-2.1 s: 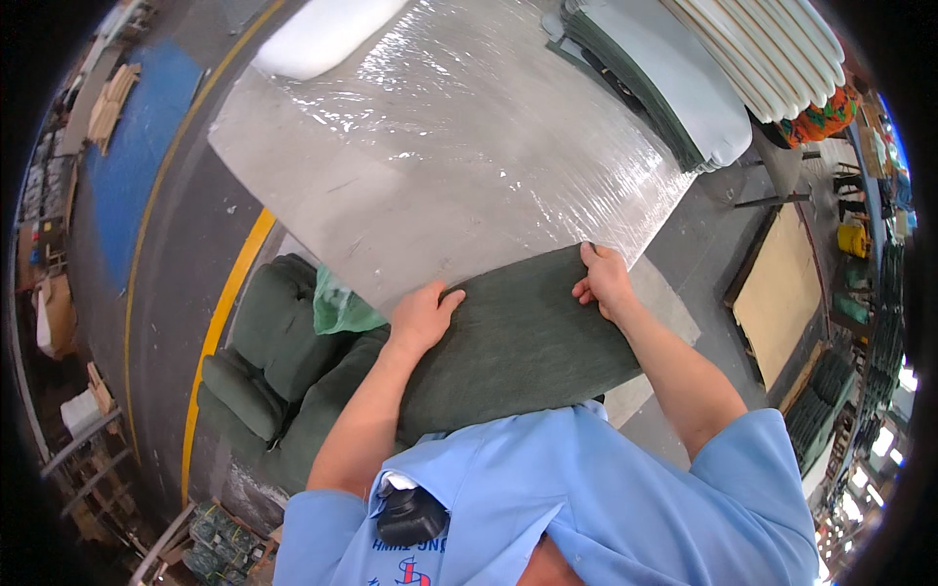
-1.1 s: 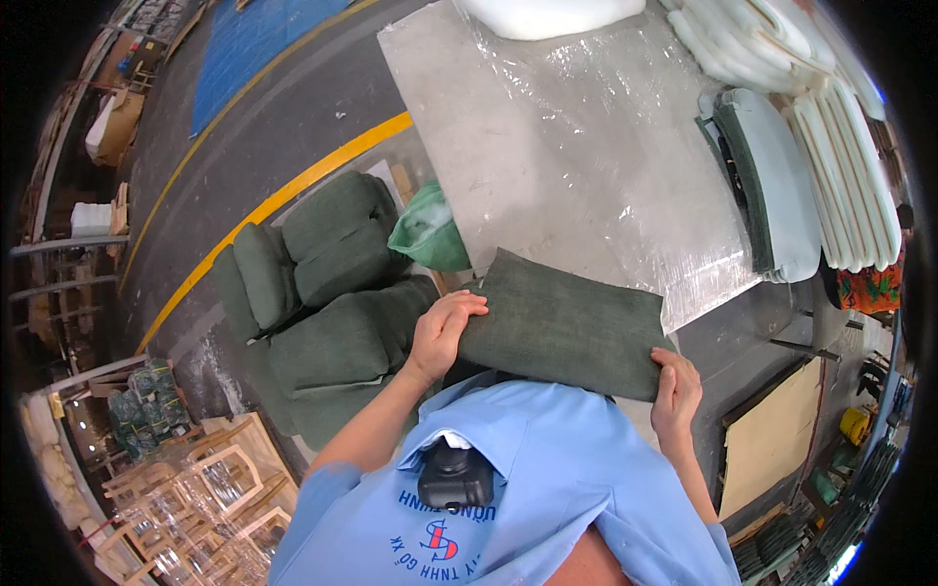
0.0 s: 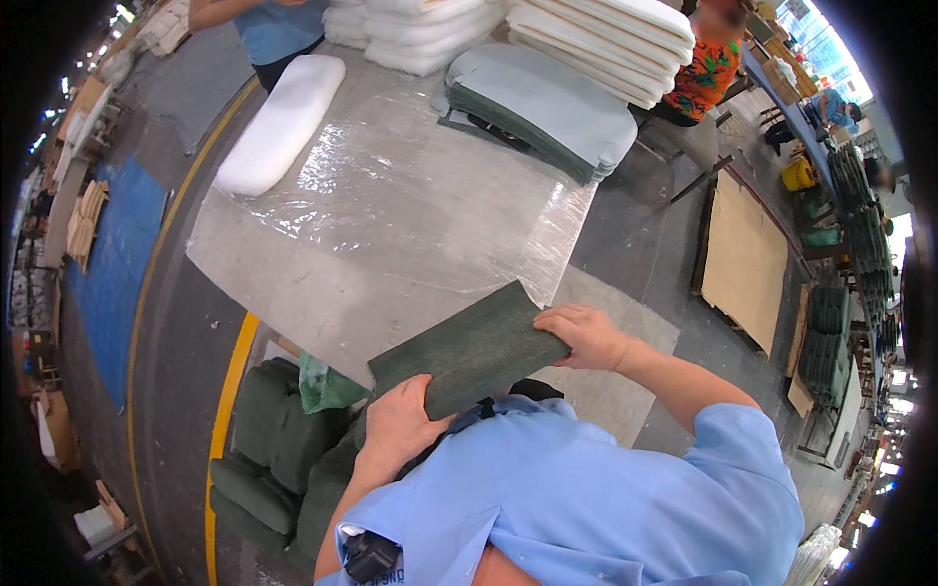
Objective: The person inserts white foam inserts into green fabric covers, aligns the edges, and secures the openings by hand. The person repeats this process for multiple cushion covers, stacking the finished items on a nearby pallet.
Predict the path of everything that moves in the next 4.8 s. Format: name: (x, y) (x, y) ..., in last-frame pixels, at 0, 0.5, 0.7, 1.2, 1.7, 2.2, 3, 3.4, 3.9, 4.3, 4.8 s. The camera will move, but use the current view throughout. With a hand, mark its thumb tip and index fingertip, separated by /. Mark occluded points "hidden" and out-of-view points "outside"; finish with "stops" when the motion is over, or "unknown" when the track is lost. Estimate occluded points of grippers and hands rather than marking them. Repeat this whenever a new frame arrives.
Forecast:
green fabric-covered foam cushion: (472, 359) (465, 341) (452, 312) (389, 309) (455, 386) (459, 386) (463, 386) (471, 393) (467, 375) (463, 391) (466, 396)
left hand: (449, 418)/(427, 377) (471, 360)/(450, 317) (437, 318)/(412, 284) (385, 360)/(356, 340) (382, 377)/(379, 362) (416, 354)/(400, 343) (419, 345)/(405, 353) (415, 343)/(402, 354) (384, 399)/(367, 383) (399, 437)/(343, 406) (392, 413)/(349, 408)
right hand: (546, 360)/(537, 324) (540, 309)/(546, 267) (548, 262)/(563, 231) (523, 304)/(511, 296) (525, 312)/(527, 292) (489, 305)/(478, 298) (484, 314)/(489, 310) (485, 316)/(485, 313) (500, 347)/(524, 295) (518, 373)/(557, 336) (519, 350)/(558, 343)

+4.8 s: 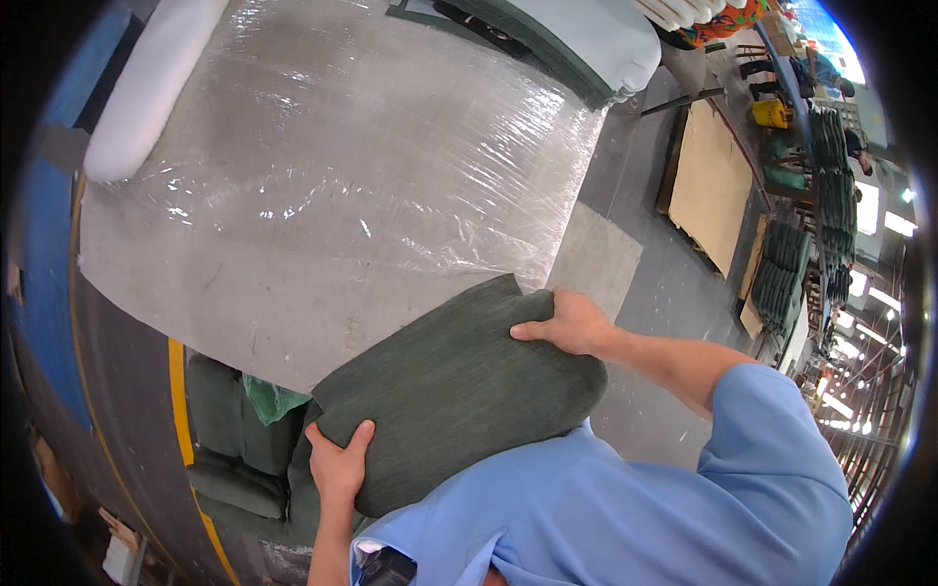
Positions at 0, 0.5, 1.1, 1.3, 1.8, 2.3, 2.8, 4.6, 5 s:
green fabric-covered foam cushion: (454, 393) (458, 383) (458, 373) (452, 370) (451, 377) (451, 376) (441, 350) (425, 307) (441, 310)
left hand: (369, 425)/(315, 419) (344, 398)/(330, 409) (338, 388)/(333, 397) (319, 377)/(318, 389) (372, 430)/(324, 420) (346, 396)/(332, 402) (296, 372)/(309, 370) (276, 405)/(298, 371) (262, 443)/(274, 396)
right hand: (515, 333)/(554, 310) (507, 306)/(519, 297) (511, 287)/(524, 298) (513, 283)/(530, 287) (524, 349)/(551, 317) (510, 309)/(534, 306) (507, 261)/(511, 269) (561, 132)/(522, 164) (559, 140)/(528, 164)

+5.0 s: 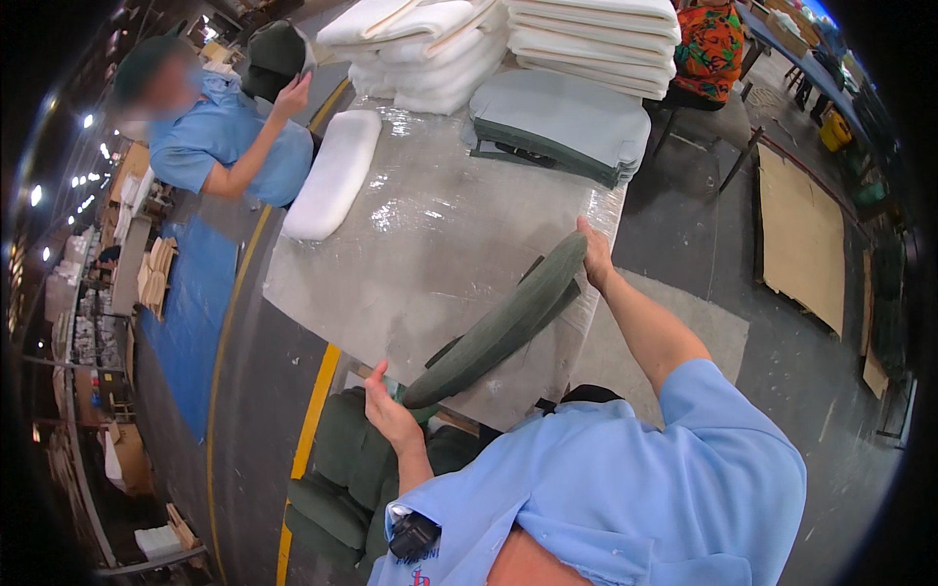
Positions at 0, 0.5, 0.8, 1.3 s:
green fabric-covered foam cushion: (501, 325) (492, 312) (461, 330) (483, 339)
left hand: (367, 384)/(386, 367) (358, 385)/(385, 364) (353, 372)/(366, 365) (443, 450)/(423, 408)
right hand: (577, 212)/(564, 235) (566, 208)/(556, 223) (553, 198)/(517, 225) (562, 197)/(522, 225)

